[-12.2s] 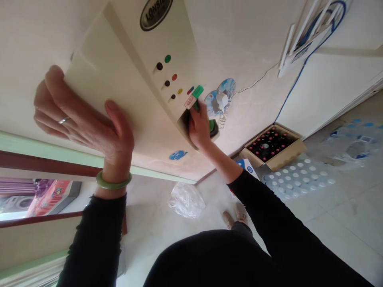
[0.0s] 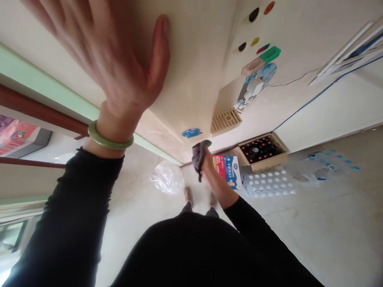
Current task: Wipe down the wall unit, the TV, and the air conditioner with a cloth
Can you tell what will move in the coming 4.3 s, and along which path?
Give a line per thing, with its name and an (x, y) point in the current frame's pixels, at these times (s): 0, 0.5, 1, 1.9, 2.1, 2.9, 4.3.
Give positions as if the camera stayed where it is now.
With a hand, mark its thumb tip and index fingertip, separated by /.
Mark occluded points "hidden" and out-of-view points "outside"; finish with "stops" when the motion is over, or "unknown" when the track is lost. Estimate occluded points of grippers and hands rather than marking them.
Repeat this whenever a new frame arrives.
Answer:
green and dark gray cleaning cloth: hidden hidden (188, 168) (194, 136) (190, 145) (173, 160) (169, 132)

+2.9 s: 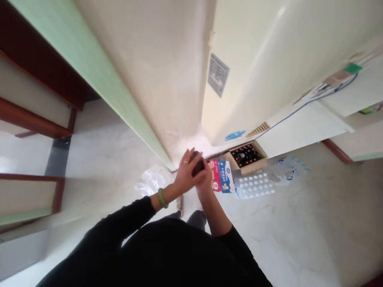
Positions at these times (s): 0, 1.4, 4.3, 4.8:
green and dark gray cleaning cloth: (197, 163) (196, 133) hidden (203, 138)
left hand: (204, 168)/(201, 152) (195, 128)/(202, 123) unknown
right hand: (204, 159)/(197, 153) (243, 183)/(230, 181) (250, 185)/(243, 185) (247, 188)/(240, 189)

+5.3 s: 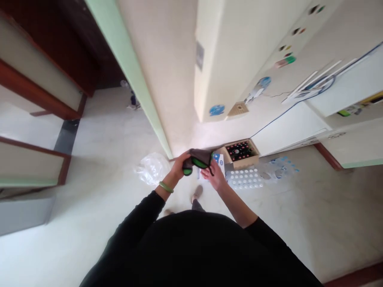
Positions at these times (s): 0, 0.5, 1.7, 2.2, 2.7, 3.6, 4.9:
green and dark gray cleaning cloth: (197, 160) (121, 204) outside outside outside outside outside
left hand: (191, 155)/(193, 153) (113, 210)/(111, 206) outside outside outside outside unknown

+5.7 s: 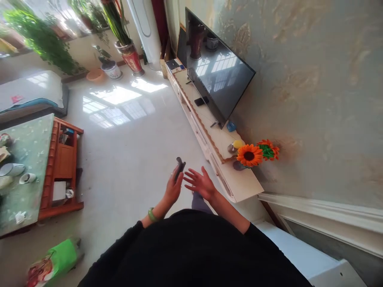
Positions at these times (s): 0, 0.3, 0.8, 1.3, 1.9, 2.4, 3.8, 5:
green and dark gray cleaning cloth: (179, 169) (186, 149) (162, 119) (170, 88) (196, 72) (184, 86) (185, 14) (201, 31)
left hand: (186, 174)/(186, 168) (186, 149)/(182, 141) (156, 111)/(162, 121) (168, 96)/(173, 92) (181, 62)/(184, 65) (179, 52)/(181, 55) (186, 19)/(186, 20) (188, 20)/(190, 21)
right hand: (200, 166)/(188, 169) (190, 141)/(181, 144) (163, 113)/(163, 117) (180, 83)/(168, 86) (206, 68)/(199, 68) (190, 85)/(192, 85) (183, 17)/(186, 10) (196, 38)/(203, 26)

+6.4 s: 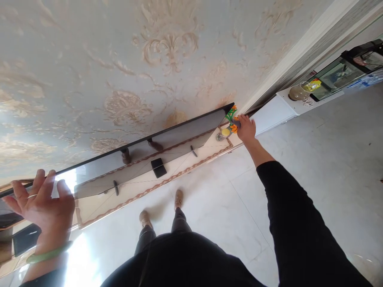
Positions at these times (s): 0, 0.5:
green and dark gray cleaning cloth: (236, 124) (214, 166)
right hand: (234, 123)/(233, 117) (219, 162)/(217, 163)

